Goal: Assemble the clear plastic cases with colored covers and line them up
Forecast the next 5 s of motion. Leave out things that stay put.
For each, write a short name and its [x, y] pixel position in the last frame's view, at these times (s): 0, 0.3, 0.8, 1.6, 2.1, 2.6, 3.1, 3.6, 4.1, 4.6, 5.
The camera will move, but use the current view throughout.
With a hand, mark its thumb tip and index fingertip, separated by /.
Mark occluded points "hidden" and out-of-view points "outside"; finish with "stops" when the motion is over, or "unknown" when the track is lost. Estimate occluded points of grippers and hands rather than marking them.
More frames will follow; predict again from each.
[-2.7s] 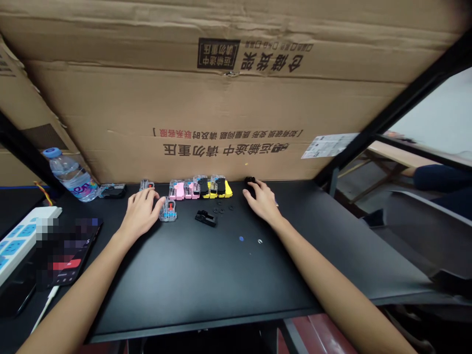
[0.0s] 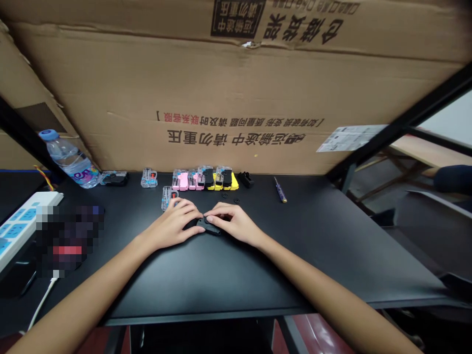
black plastic cover: [210, 226] [209, 226] [209, 226] [211, 224] [204, 223] [201, 222] [200, 220] [201, 221] [201, 220] [201, 221] [203, 214]
left hand: [204, 230]/[205, 221] [205, 232]/[204, 222] [204, 231]/[201, 221] [201, 218]/[197, 221] [207, 236]/[207, 212] [204, 233]/[205, 209] [204, 231]/[204, 207] [205, 231]/[206, 207] [204, 232]/[205, 208] [204, 232]/[206, 210] [191, 208]/[193, 198]
right hand: [207, 218]/[202, 219] [206, 218]/[200, 215] [217, 202]/[213, 202] [210, 207]/[207, 216] [225, 202]/[217, 198] [219, 212]/[212, 212] [208, 218]/[204, 217] [204, 219]/[204, 217] [204, 222]/[205, 219] [203, 222]/[205, 216] [221, 209]/[209, 208]

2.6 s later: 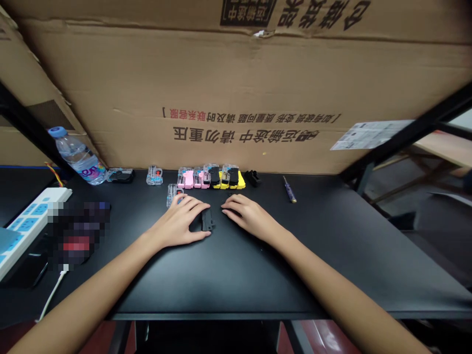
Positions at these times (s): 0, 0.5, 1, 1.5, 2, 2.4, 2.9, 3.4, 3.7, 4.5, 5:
clear plastic case with red and blue parts: [174, 194] [174, 194] [174, 194] [174, 194] [174, 194] [174, 194] [174, 194] [177, 199] [183, 205] [189, 209] [191, 209]
black plastic cover: [206, 220] [205, 218] [206, 220] [206, 219] [206, 220] [209, 213] [213, 207] [217, 206] [214, 202] stops
left hand: [209, 232]/[211, 208] [210, 230]/[210, 206] [210, 230]/[212, 206] [210, 231]/[210, 207] [209, 231]/[211, 209] [197, 206]/[198, 196] [183, 195]/[185, 170] [179, 195]/[179, 197] [182, 203]/[175, 210] [185, 209]/[179, 215] [189, 208]/[179, 215]
right hand: [225, 211]/[217, 211] [214, 217]/[210, 215] [210, 218]/[209, 216] [210, 221]/[210, 218] [208, 221]/[211, 214] [227, 208]/[214, 207] [228, 208]/[214, 201] [230, 208]/[217, 202] [227, 207]/[215, 196] [240, 198]/[230, 197] [247, 196]/[235, 194]

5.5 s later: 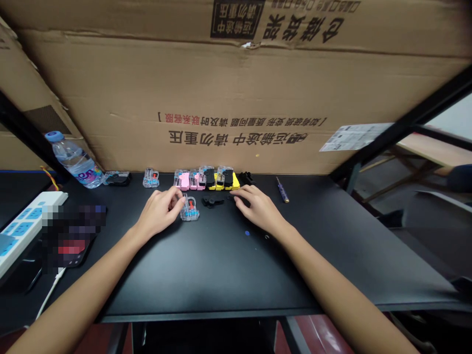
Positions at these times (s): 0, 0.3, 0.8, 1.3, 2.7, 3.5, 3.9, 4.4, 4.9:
black plastic cover: [212, 201] [210, 203] [215, 208] [216, 209] [215, 212] [211, 211] [212, 211] [212, 212] [208, 213]
left hand: [184, 198]/[181, 201] [187, 205]/[184, 193] [185, 200]/[185, 183] [195, 222]/[191, 189] [200, 218]/[195, 193] [196, 208]/[189, 185] [199, 211]/[192, 188] [200, 214]/[194, 190] [200, 215]/[196, 190]
right hand: [236, 197]/[227, 194] [217, 212]/[205, 199] [217, 214]/[209, 201] [218, 211]/[211, 203] [212, 210]/[209, 206] [212, 211]/[211, 205] [211, 212]/[209, 204] stops

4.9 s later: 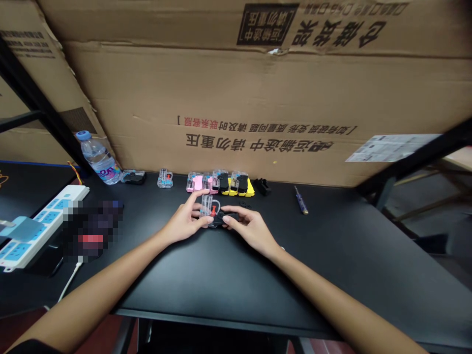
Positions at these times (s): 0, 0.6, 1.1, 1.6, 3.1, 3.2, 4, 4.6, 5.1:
clear plastic case with red and blue parts: [209, 209] [210, 209] [213, 212] [212, 211] [213, 212] [213, 212] [213, 209] [214, 215] [216, 220]
left hand: [213, 219]/[209, 193] [213, 220]/[211, 195] [215, 222]/[213, 195] [215, 219]/[211, 194] [217, 220]/[210, 195] [217, 221]/[211, 196] [215, 220]/[212, 195] [214, 225]/[215, 198] [214, 216]/[215, 201]
right hand: [223, 218]/[219, 209] [221, 219]/[217, 210] [220, 221]/[216, 210] [221, 220]/[219, 211] [225, 216]/[230, 216] [225, 216]/[230, 217] [226, 215]/[232, 217] [224, 219]/[228, 207] [226, 214]/[223, 204]

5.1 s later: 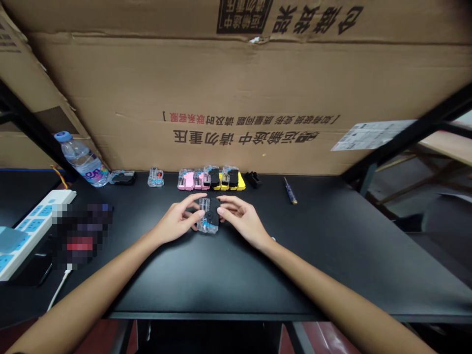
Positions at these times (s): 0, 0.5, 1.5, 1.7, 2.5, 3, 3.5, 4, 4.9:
clear plastic case with red and blue parts: [207, 216] [211, 213] [207, 209] [208, 214] [208, 207] [209, 206] [209, 199] [204, 199] [209, 191]
black plastic cover: [215, 210] [219, 210] [219, 204] [215, 209] [218, 212] [216, 215] [214, 206] [212, 205] [214, 197]
left hand: [205, 212]/[207, 197] [194, 198]/[190, 177] [203, 208]/[200, 193] [205, 211]/[203, 197] [199, 203]/[201, 194] [205, 216]/[205, 193] [204, 212]/[202, 189] [205, 212]/[203, 196] [207, 208]/[205, 203]
right hand: [217, 210]/[215, 200] [221, 206]/[221, 197] [219, 208]/[222, 194] [217, 211]/[213, 197] [224, 216]/[221, 214] [224, 217]/[217, 220] [211, 216]/[214, 212] [217, 208]/[219, 209] [214, 211]/[215, 209]

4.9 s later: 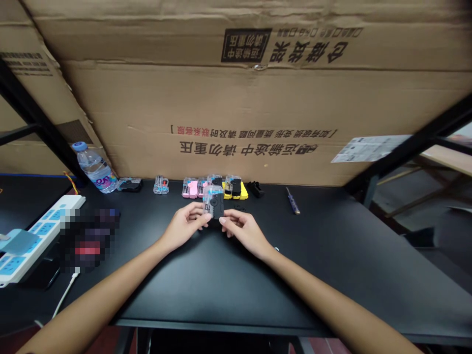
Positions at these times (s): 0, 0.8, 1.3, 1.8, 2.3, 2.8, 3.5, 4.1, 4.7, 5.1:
clear plastic case with red and blue parts: [212, 200] [192, 185] stops
black plastic cover: [218, 206] [198, 187] stops
clear plastic case with red and blue parts: [161, 185] [161, 185] [161, 185] [161, 185] [162, 199] [186, 212] [189, 218] [185, 202] stops
black plastic cover: [256, 189] [256, 189] [256, 189] [256, 189] [256, 189] [255, 189] [229, 211] [217, 233] stops
left hand: [211, 216]/[209, 211] [195, 190]/[193, 201] [194, 191]/[195, 201] [191, 198]/[191, 199] [170, 199]/[164, 202] [193, 219]/[187, 219] [204, 227]/[202, 215] [212, 240]/[210, 228] stops
right hand: [217, 219]/[218, 218] [216, 220]/[210, 218] [216, 221]/[210, 223] [217, 222]/[212, 223] [241, 211]/[230, 207] [260, 195]/[257, 189] [235, 209]/[236, 215] [233, 211]/[226, 205] [227, 218]/[220, 217] [216, 226]/[212, 226]

